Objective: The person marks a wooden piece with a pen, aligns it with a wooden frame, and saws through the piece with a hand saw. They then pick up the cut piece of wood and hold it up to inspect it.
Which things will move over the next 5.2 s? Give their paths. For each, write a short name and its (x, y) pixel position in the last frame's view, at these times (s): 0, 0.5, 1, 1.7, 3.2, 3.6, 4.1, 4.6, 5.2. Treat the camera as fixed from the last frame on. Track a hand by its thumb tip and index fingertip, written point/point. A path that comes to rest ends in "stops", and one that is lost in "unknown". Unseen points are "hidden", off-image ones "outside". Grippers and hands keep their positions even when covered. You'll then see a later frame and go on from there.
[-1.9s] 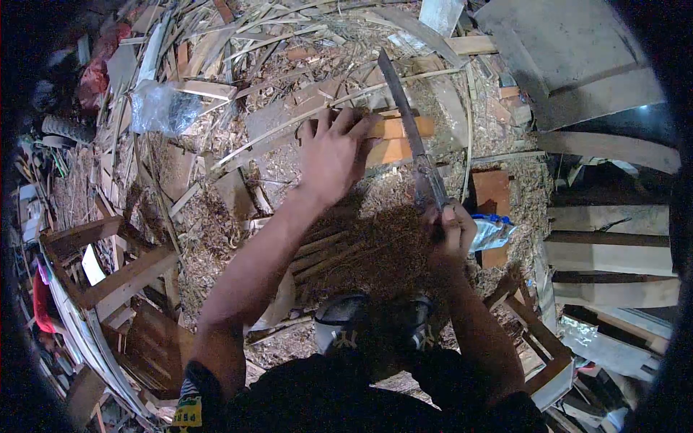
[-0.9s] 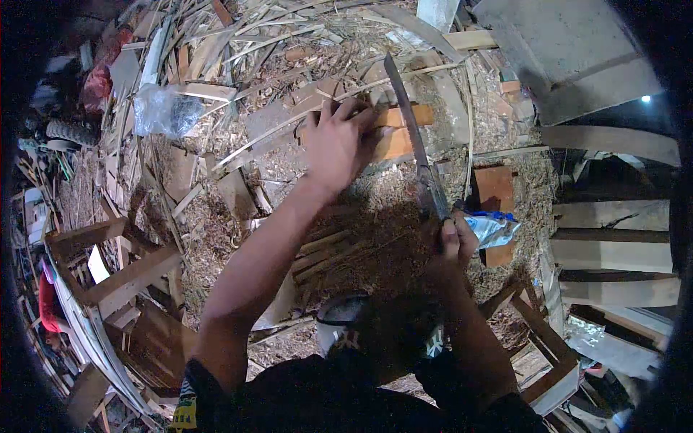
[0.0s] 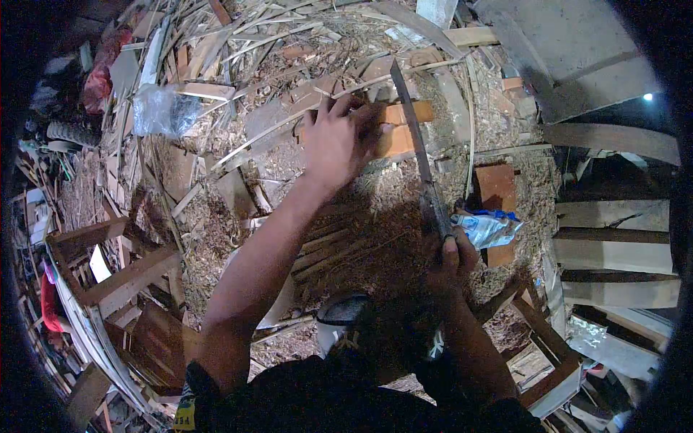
hand saw: (426, 173) (426, 176) (424, 183) (422, 180) (422, 193) (422, 193) (423, 174) (416, 163) (425, 200)
right hand: (434, 242)/(450, 238) (433, 245)/(448, 237) (438, 244)/(446, 230) (431, 244)/(443, 228) (443, 247)/(439, 257) (441, 253)/(432, 247) (442, 230)/(438, 245) (436, 218)/(431, 232) (438, 255)/(436, 254)

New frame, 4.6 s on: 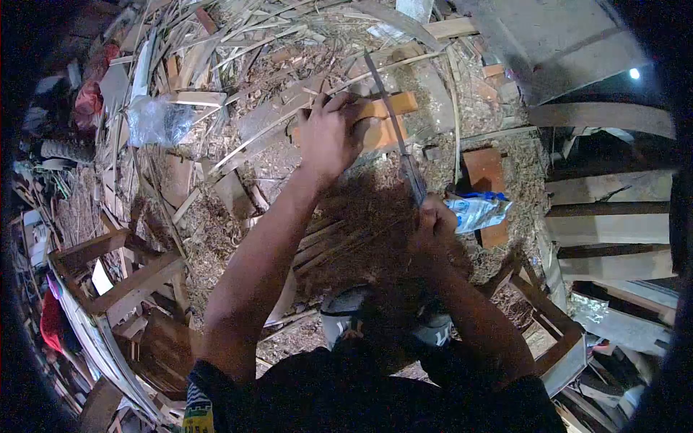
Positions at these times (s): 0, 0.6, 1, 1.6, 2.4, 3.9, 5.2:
hand saw: (404, 152) (415, 187) (413, 184) (405, 153) (406, 154) (408, 175) (409, 181)
right hand: (427, 202)/(423, 216) (432, 237)/(430, 238) (431, 236)/(427, 234) (424, 205)/(423, 219) (425, 207)/(420, 222) (412, 237)/(430, 228) (419, 244)/(423, 232)

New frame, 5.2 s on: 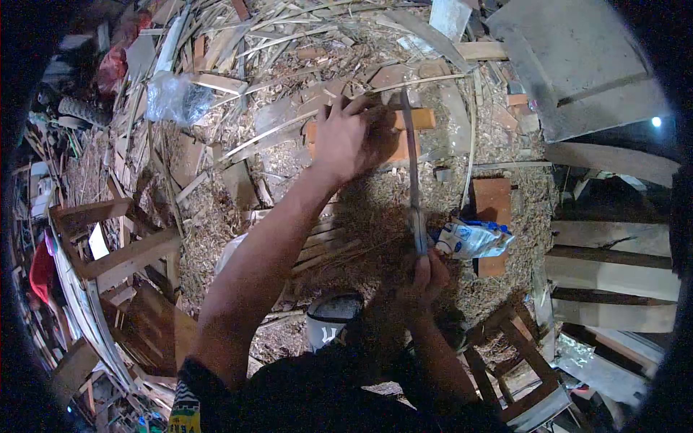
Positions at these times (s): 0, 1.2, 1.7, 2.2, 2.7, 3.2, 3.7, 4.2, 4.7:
hand saw: (415, 199) (412, 176) (412, 210) (412, 221) (412, 177) (410, 167) (410, 202) (410, 226) (408, 190)
right hand: (415, 263)/(421, 252) (408, 230)/(406, 227) (413, 262)/(416, 257) (415, 273)/(405, 263) (418, 230)/(409, 233) (414, 222)/(403, 220) (395, 265)/(405, 253) (401, 293)/(407, 282) (400, 255)/(414, 245)

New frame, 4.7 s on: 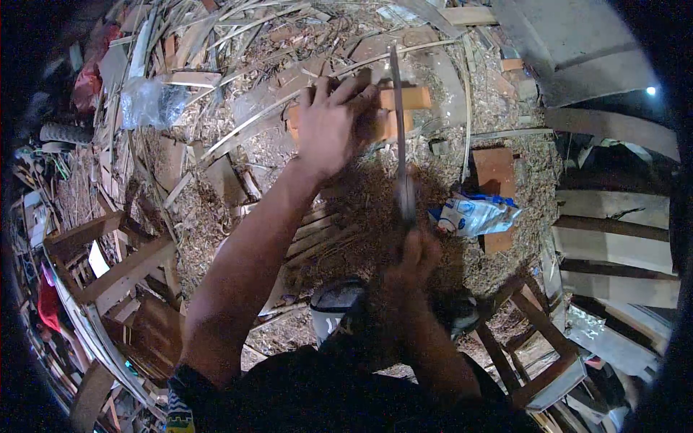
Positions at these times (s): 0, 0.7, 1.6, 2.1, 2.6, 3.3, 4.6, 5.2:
hand saw: (403, 168) (413, 163) (411, 171) (408, 168) (410, 169) (404, 147) (406, 151) (407, 188)
left hand: (375, 116)/(375, 85) (372, 117)/(375, 84) (372, 97)/(367, 89) (358, 88)/(341, 80) (364, 106)/(342, 98) (366, 97)/(347, 90) (356, 108)/(355, 100) (370, 102)/(355, 89)
right hand: (400, 238)/(414, 227) (434, 228)/(427, 228) (420, 238)/(425, 220) (422, 232)/(418, 220) (407, 232)/(426, 222) (412, 211)/(405, 217) (414, 215)/(410, 214) (400, 254)/(420, 247)

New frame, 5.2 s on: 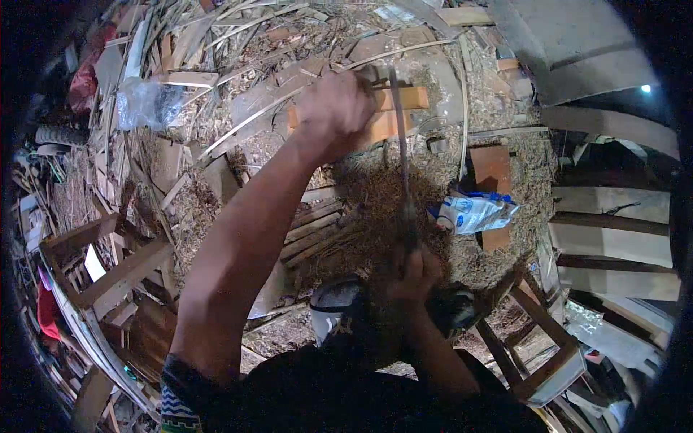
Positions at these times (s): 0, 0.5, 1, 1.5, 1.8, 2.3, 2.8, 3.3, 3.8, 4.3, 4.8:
hand saw: (406, 186) (403, 142) (402, 150) (406, 190) (401, 141) (404, 158) (407, 192) (408, 197) (404, 159) (400, 136) (401, 145)
left hand: (369, 101)/(353, 88) (357, 106)/(352, 97) (369, 99)/(350, 94) (368, 97)/(350, 89) (372, 106)/(352, 92) (371, 105)/(350, 95) (365, 100)/(352, 94) (363, 97)/(357, 95) (359, 110)/(359, 100) (368, 113)/(355, 100) (374, 115)/(363, 102)
right hand: (400, 252)/(419, 245) (409, 214)/(414, 204) (405, 212)/(411, 203) (418, 238)/(418, 229) (397, 207)/(411, 199) (412, 218)/(408, 227) (398, 260)/(416, 253) (415, 266)/(419, 254) (409, 219)/(404, 227) (402, 197)/(414, 188) (408, 212)/(412, 198)

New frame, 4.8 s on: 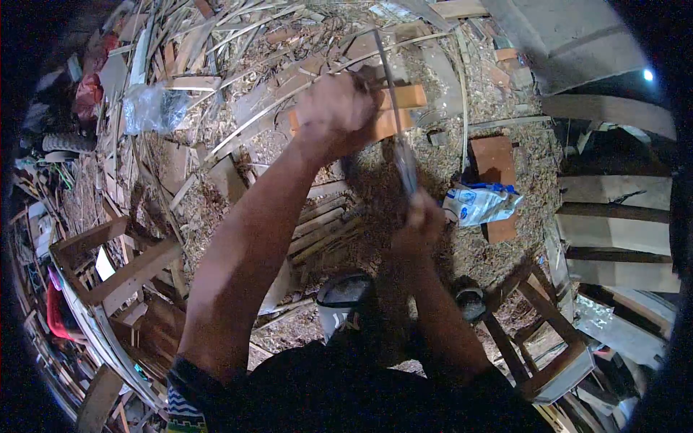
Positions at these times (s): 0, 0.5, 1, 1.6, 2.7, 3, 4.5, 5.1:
hand saw: (401, 139) (409, 181) (410, 194) (401, 137) (411, 181) (405, 145) (407, 198) (398, 143)
left hand: (371, 110)/(360, 97) (357, 110)/(357, 95) (363, 106)/(358, 97) (367, 104)/(358, 97) (366, 105)/(356, 94) (365, 107)/(358, 93) (371, 100)/(360, 90) (369, 96)/(359, 90)
right hand: (410, 204)/(414, 191) (408, 244)/(419, 236) (400, 251)/(411, 243) (419, 184)/(431, 157) (429, 232)/(432, 202) (423, 190)/(426, 158) (422, 239)/(429, 207) (412, 200)/(415, 171)

